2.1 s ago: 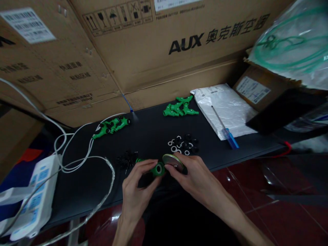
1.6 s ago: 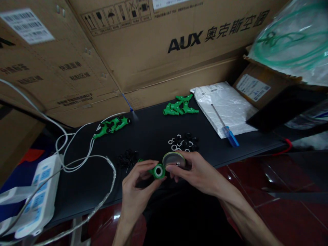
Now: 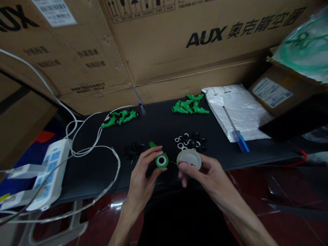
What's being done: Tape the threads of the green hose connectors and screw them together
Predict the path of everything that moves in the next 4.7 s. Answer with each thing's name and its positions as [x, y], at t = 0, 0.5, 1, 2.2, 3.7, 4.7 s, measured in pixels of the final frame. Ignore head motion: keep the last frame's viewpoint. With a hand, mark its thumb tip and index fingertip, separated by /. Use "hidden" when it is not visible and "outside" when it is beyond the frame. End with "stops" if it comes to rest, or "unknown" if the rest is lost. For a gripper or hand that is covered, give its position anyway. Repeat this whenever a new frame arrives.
green Y-shaped hose connector: [159, 159] [159, 166] [159, 167] [161, 171] [179, 162] [204, 161]
round metal lid with pin: [189, 161] [189, 166] [187, 167] [185, 164] [194, 156] [222, 154]
white ring washer: [162, 161] [165, 167] [167, 168] [166, 173] hidden [175, 152]
left hand: [162, 166]/[162, 154] [162, 171]/[164, 158] [163, 173]/[166, 161] [166, 178]/[166, 164] [175, 174]/[177, 170] [176, 155]/[176, 154]
right hand: [178, 165]/[180, 170] [177, 170]/[180, 176] [178, 171]/[181, 175] [175, 172]/[177, 176] [186, 157]/[182, 150] [214, 152]/[209, 147]

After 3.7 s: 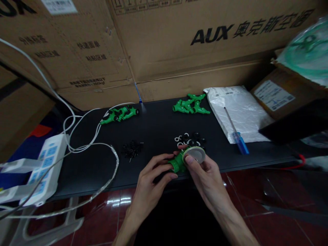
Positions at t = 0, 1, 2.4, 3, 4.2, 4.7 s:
green Y-shaped hose connector: [179, 161] [204, 161] [166, 176] [159, 188] [161, 192] [164, 190]
round metal lid with pin: [194, 156] [222, 154] [187, 158] [181, 159] [184, 165] [183, 167]
white ring washer: hidden [174, 152] [179, 145] stops
left hand: [174, 173]/[176, 170] [176, 155]/[176, 154] [170, 159]/[171, 158] [164, 164]/[166, 161] [166, 169]/[166, 167] [165, 167]/[168, 160]
right hand: [186, 157]/[182, 149] [214, 153]/[210, 147] [176, 165]/[179, 164] [168, 168]/[171, 169] [167, 170]/[172, 175] [167, 170]/[172, 173]

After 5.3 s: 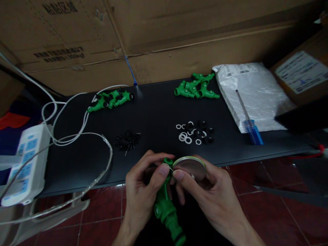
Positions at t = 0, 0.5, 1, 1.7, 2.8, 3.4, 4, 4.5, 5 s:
green Y-shaped hose connector: [165, 200] [165, 168] [173, 165] [190, 162] [159, 152] [162, 177] [162, 184] [164, 188] [162, 192]
round metal lid with pin: [189, 169] [194, 179] [202, 166] [222, 166] [195, 150] [188, 155] [190, 158] [191, 161] [188, 165]
left hand: [168, 162]/[172, 160] [159, 141]/[159, 142] [167, 137]/[165, 149] [180, 133]/[181, 132] [161, 154]/[159, 138] [161, 163]/[164, 150] [159, 165]/[164, 153] [161, 167]/[165, 157] [159, 163]/[166, 157]
right hand: [171, 169]/[171, 173] [186, 187]/[171, 170] [197, 169]/[192, 170] [220, 168]/[214, 168] [185, 152]/[178, 150] [171, 165]/[175, 167] [170, 162]/[178, 171] [171, 165]/[176, 173] [171, 164]/[177, 176]

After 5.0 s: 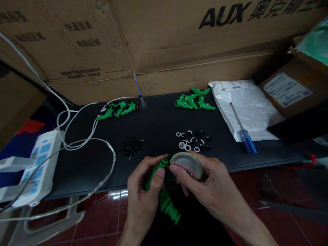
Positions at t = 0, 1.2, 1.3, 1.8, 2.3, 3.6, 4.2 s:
green Y-shaped hose connector: [163, 191] [159, 171] [162, 167] [174, 170] [184, 169] [162, 133] [179, 103]
round metal lid with pin: [186, 167] [182, 179] [177, 178] [200, 170] [212, 169] [220, 164] [261, 166]
left hand: [161, 165]/[167, 160] [153, 146]/[155, 150] [155, 143]/[157, 148] [170, 143]/[169, 154] [178, 138]/[176, 136] [165, 135]/[157, 126] [178, 110]/[179, 98]
right hand: [171, 166]/[176, 177] [170, 182]/[163, 162] [167, 179]/[161, 162] [189, 170]/[181, 169] [201, 169]/[192, 168] [209, 160]/[194, 152] [247, 162]/[245, 176]

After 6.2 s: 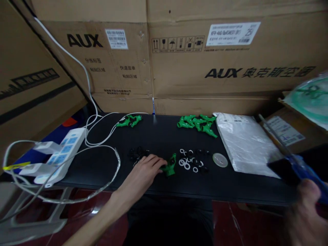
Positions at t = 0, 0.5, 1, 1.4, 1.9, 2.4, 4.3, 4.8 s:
blue-handled screwdriver: hidden hidden [278, 180] [243, 154] [219, 138] [201, 135] [187, 121] [173, 115]
left hand: [161, 170]/[167, 166] [166, 164]/[174, 160] [160, 164]/[170, 162] [163, 167]/[171, 164] [169, 172]/[172, 159] [174, 170]/[176, 163] unknown

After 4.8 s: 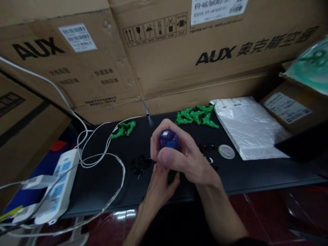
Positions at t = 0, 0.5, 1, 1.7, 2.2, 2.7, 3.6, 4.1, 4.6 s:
green Y-shaped hose connector with black valves: hidden hidden [176, 175] [176, 176] [175, 177] [178, 180] [182, 184] [178, 184] [177, 183]
blue-handled screwdriver: [168, 140] [192, 189] [210, 190] [193, 166] [195, 153] [189, 153] [195, 156] [185, 151] [176, 153]
right hand: [165, 136]/[170, 145] [181, 191]/[179, 200] [200, 162]/[186, 183] [196, 149]/[185, 157] [203, 133]/[180, 147] [196, 131]/[168, 150] [158, 171]/[169, 167] [156, 170]/[172, 152] [145, 168]/[157, 161]

